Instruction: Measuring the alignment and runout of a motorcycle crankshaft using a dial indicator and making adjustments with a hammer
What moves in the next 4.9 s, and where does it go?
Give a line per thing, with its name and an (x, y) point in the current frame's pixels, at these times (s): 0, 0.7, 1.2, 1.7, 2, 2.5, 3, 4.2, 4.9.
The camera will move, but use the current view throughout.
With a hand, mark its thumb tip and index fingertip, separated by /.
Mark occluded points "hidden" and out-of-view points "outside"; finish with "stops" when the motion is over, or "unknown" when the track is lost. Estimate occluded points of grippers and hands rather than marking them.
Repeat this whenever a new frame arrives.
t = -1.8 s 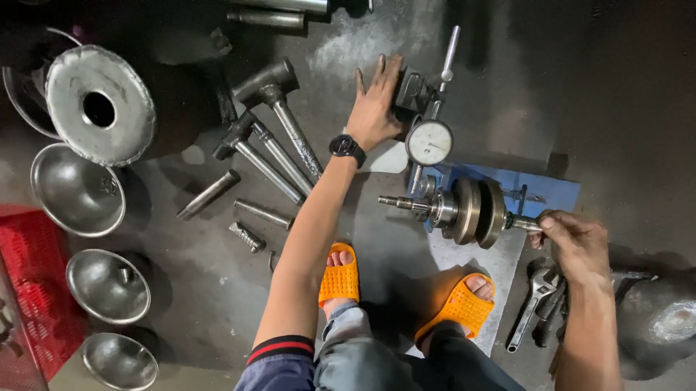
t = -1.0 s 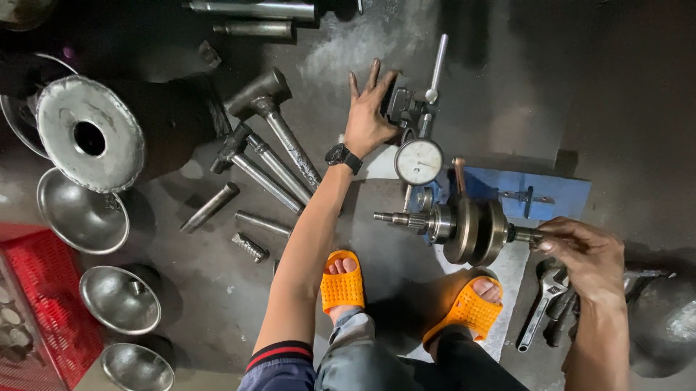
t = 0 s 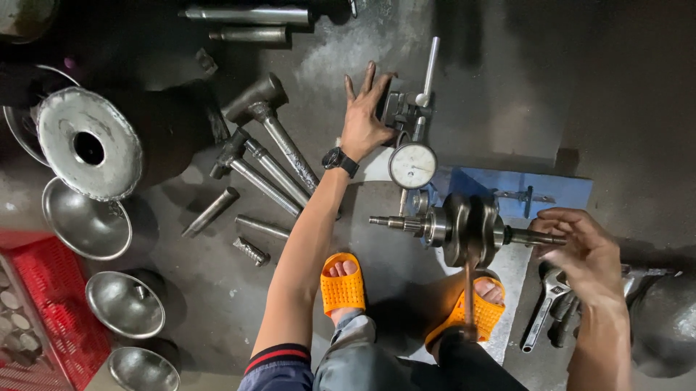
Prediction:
motorcycle crankshaft with connecting rod: (468, 231) (468, 231) (468, 230) (470, 231) (468, 231) (470, 228) (469, 231) (469, 230) (470, 253)
left hand: (395, 128)/(393, 73) (390, 129)/(394, 74) (395, 128)/(394, 73) (390, 130)/(396, 75) (389, 129)/(396, 74) (392, 129)/(394, 74) (392, 128)/(393, 73) (392, 129)/(395, 73) (414, 245)/(414, 262)
right hand: (540, 255)/(544, 222) (541, 248)/(539, 234) (569, 245)/(535, 213) (548, 244)/(540, 240) (541, 251)/(542, 236) (570, 244)/(537, 233) (540, 248)/(539, 237) (541, 247)/(537, 237) (535, 261)/(541, 255)

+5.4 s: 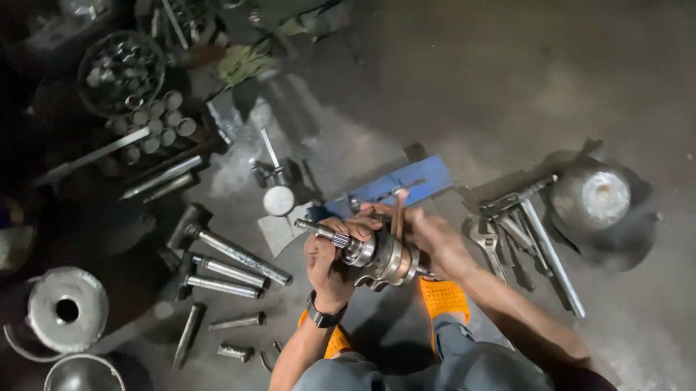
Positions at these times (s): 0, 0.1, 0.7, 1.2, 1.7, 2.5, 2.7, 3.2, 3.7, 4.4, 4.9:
motorcycle crankshaft with connecting rod: (382, 258) (400, 253) (581, 192) outside (582, 193) (340, 227) (339, 224) (338, 221) (340, 221) (362, 226) (368, 226)
left hand: (317, 237)/(345, 233) (340, 223)/(370, 228) (436, 208)/(440, 187) (294, 245)/(309, 228) (432, 236)/(436, 213) (294, 254)/(297, 260) (299, 247)/(304, 262) (300, 242)/(307, 255) (303, 252)/(299, 241) (330, 282)/(337, 279) (330, 279)/(336, 276)
right hand: (405, 203)/(376, 205) (425, 235)/(396, 203) (557, 203)/(625, 183) outside (617, 193)/(609, 177) (380, 229)/(368, 198) (369, 226)/(363, 203) (371, 220)/(364, 202) (375, 214)/(365, 184) (401, 207)/(398, 202) (406, 202)/(411, 205)

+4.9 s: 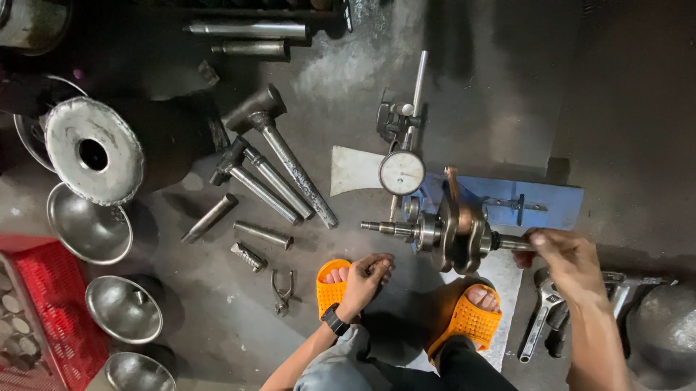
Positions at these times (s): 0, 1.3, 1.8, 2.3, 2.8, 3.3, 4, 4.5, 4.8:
left hand: (388, 261)/(394, 258) (397, 133)/(382, 89) (398, 135)/(381, 90) (392, 136)/(381, 90) stops
right hand: (531, 239)/(530, 243) (523, 242)/(520, 255) (520, 245)/(518, 251) (533, 245)/(520, 242) (521, 258)/(526, 234) (529, 245)/(521, 246) (530, 240)/(520, 250) (521, 256)/(529, 235) (529, 247)/(521, 237)

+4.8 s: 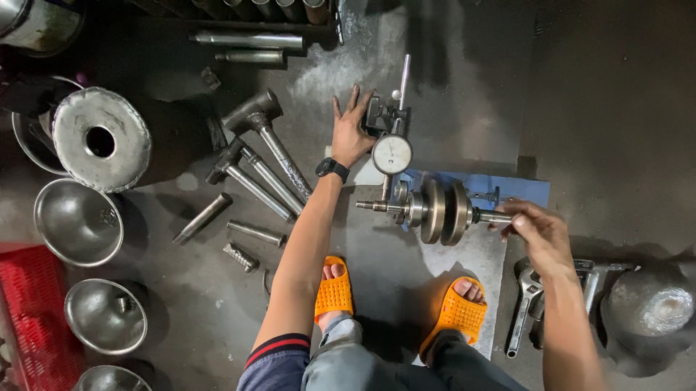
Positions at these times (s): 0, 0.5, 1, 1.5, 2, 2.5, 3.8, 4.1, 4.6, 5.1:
motorcycle crankshaft with connecting rod: (444, 212) (443, 210) (443, 212) (443, 212) (443, 212) (442, 212) (444, 213) (443, 213) (560, 384) (191, 262)
left hand: (383, 135)/(371, 90) (379, 135)/(372, 90) (384, 134)/(372, 90) (383, 134)/(372, 90) (380, 135)/(372, 90) (386, 144)/(363, 91) (384, 226)/(389, 220) (389, 213)/(388, 214) outside/(605, 370) (27, 311)/(97, 315)
right hand: (510, 219)/(502, 211) (503, 228)/(507, 213) (514, 217)/(506, 209) (518, 215)/(503, 210) (506, 219)/(505, 216) (501, 228)/(506, 210) (507, 234)/(512, 202) (471, 212)/(472, 164) outside/(572, 292) (243, 165)/(212, 169)

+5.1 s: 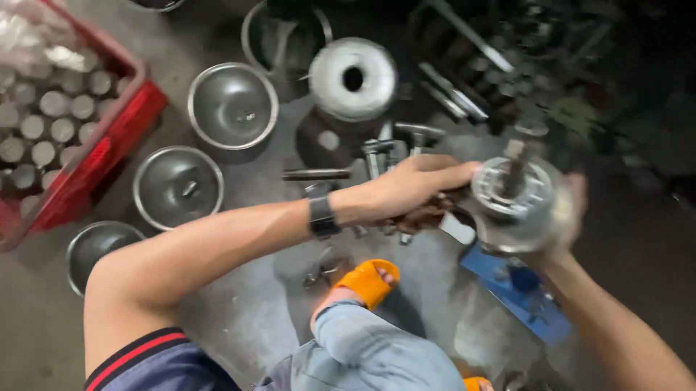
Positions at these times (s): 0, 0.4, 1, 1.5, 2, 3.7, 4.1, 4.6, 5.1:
motorcycle crankshaft with connecting rod: (520, 204) (292, 127) (304, 104) (304, 102) (305, 111) (686, 376) (560, 309) (537, 292) (533, 285)
small steel hammer: (374, 168) (375, 169) (400, 176) (350, 102) (359, 104) (377, 178) stops
left hand: (476, 166)/(454, 194) (269, 136)/(274, 138) (281, 110)/(282, 113) (278, 101)/(287, 107) (280, 106)/(288, 111) outside (527, 286)/(522, 294) (507, 272)/(501, 280) (503, 267)/(495, 274)
right hand: (569, 175)/(508, 159) (368, 156)/(380, 149) (380, 166)/(390, 148) (335, 101)/(333, 71) (339, 96)/(347, 74) (615, 384)/(639, 371) (578, 341)/(581, 333) (554, 317)/(559, 311) (554, 314)/(557, 310)

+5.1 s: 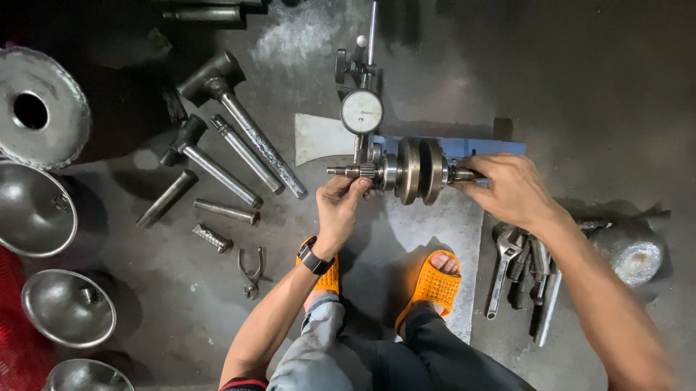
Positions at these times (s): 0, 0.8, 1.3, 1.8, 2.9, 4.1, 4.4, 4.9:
left hand: (368, 179)/(369, 190) (366, 238)/(369, 235) (364, 236)/(369, 234) (363, 234)/(369, 234) (361, 233)/(368, 234) (385, 170)/(384, 168) (364, 180)/(362, 171) (359, 102)/(339, 47)
right hand: (460, 184)/(466, 175) (476, 172)/(471, 183) (474, 188)/(476, 173) (476, 184)/(475, 175) (473, 189)/(476, 172) (433, 99)/(427, 135) (414, 175)/(427, 143) (419, 189)/(433, 176)

